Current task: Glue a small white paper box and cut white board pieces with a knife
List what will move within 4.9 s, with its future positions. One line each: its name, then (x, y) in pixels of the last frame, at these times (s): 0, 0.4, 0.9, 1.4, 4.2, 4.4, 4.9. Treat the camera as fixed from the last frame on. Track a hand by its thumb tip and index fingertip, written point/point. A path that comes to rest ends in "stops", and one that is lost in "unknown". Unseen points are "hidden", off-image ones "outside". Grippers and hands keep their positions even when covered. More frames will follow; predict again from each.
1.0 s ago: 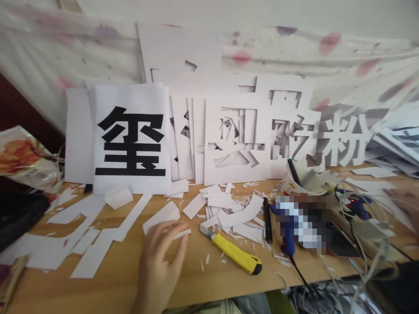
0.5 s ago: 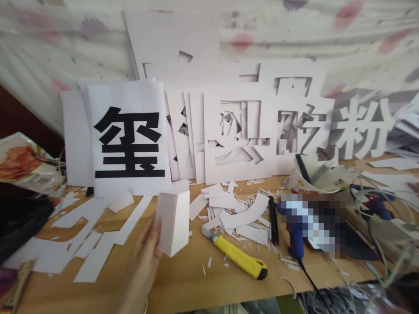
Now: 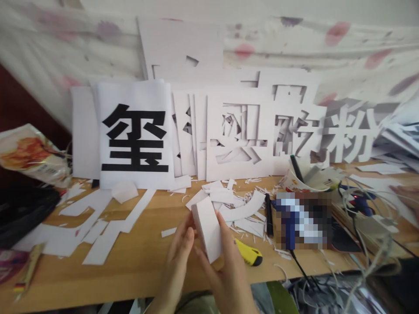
small white paper box: (207, 229) (121, 229) (113, 204) (111, 201) stops
paper sheets printed with a black character: (135, 138) (135, 138) (135, 138) (135, 138) (147, 125) (170, 120) (218, 92)
blank white board: (85, 133) (85, 133) (85, 133) (85, 133) (85, 133) (85, 133) (102, 134)
yellow utility knife: (245, 251) (245, 251) (245, 251) (218, 229) hidden hidden hidden
left hand: (190, 227)/(194, 212) (107, 223)/(112, 214) (107, 197)/(105, 209) (150, 192)/(147, 187) (168, 158)/(170, 142) (190, 160)/(191, 143) (144, 126)/(128, 116)
right hand: (201, 247)/(217, 214) (209, 275)/(209, 234) (226, 270)/(215, 252) (228, 244)/(219, 236) (210, 183)/(220, 166) (189, 138)/(200, 129) (235, 98)/(235, 112)

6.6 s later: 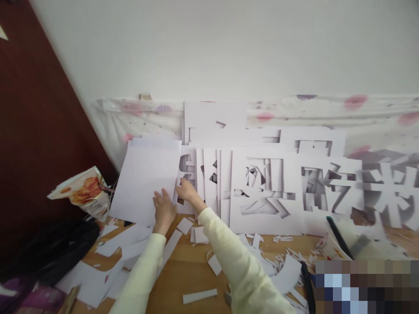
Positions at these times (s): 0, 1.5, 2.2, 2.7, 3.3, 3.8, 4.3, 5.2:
curved white board strip: (287, 277) (287, 277) (287, 277) (287, 277) (287, 277) (249, 268) outside outside
small rectangular white board piece: (200, 235) (200, 235) (231, 237) (205, 234) stops
flat white board offcut: (215, 264) (215, 264) (215, 264) (215, 264) (215, 264) (215, 264) (215, 264) (217, 255)
left hand: (177, 198)/(168, 189) (227, 229)/(226, 229) (230, 249)/(226, 230) (215, 264)/(210, 256) (241, 290)/(243, 271) (222, 267)/(215, 253) outside (197, 261)/(202, 261)

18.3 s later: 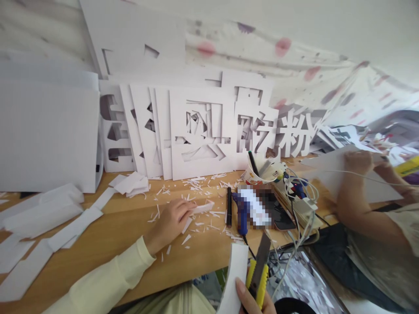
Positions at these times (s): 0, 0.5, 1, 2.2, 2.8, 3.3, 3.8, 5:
yellow utility knife: hidden (232, 265) (216, 311) (224, 309) (221, 295) (186, 244) (139, 252) (192, 269)
curved white board strip: hidden (185, 274) (176, 293) (175, 296) (174, 296) (151, 272) (88, 244) (88, 244)
long rectangular white board piece: (200, 209) (190, 224) (195, 264) (200, 272) (197, 263) (91, 242) (96, 267) (156, 293)
left hand: (192, 209)/(197, 209) (175, 231)/(188, 220) (190, 264)/(187, 257) (171, 239)/(180, 235) (186, 253)/(180, 273) (91, 247)/(87, 247) (83, 243)/(102, 238) (158, 248)/(166, 271)

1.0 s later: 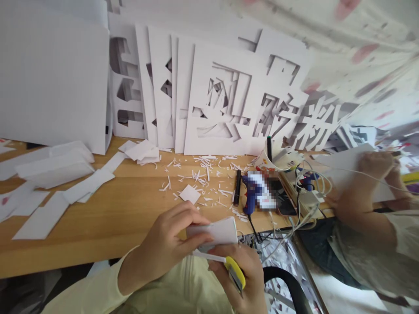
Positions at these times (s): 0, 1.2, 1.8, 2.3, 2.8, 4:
yellow utility knife: (235, 274) (239, 273) (233, 261) (202, 216) (159, 216) (211, 237)
curved white board strip: (206, 256) (200, 258) (197, 257) (174, 235) (112, 201) (112, 201)
long rectangular white board piece: (213, 234) (213, 240) (211, 233) (112, 200) (117, 223) (179, 252)
left hand: (211, 233)/(208, 227) (192, 209)/(201, 207) (207, 223)/(197, 239) (114, 204)/(107, 204) (105, 200)/(119, 198) (184, 216)/(185, 235)
right hand: (211, 261)/(209, 267) (214, 257)/(213, 267) (211, 252)/(212, 259) (184, 205)/(191, 220) (157, 210)/(162, 224) (208, 248)/(206, 234)

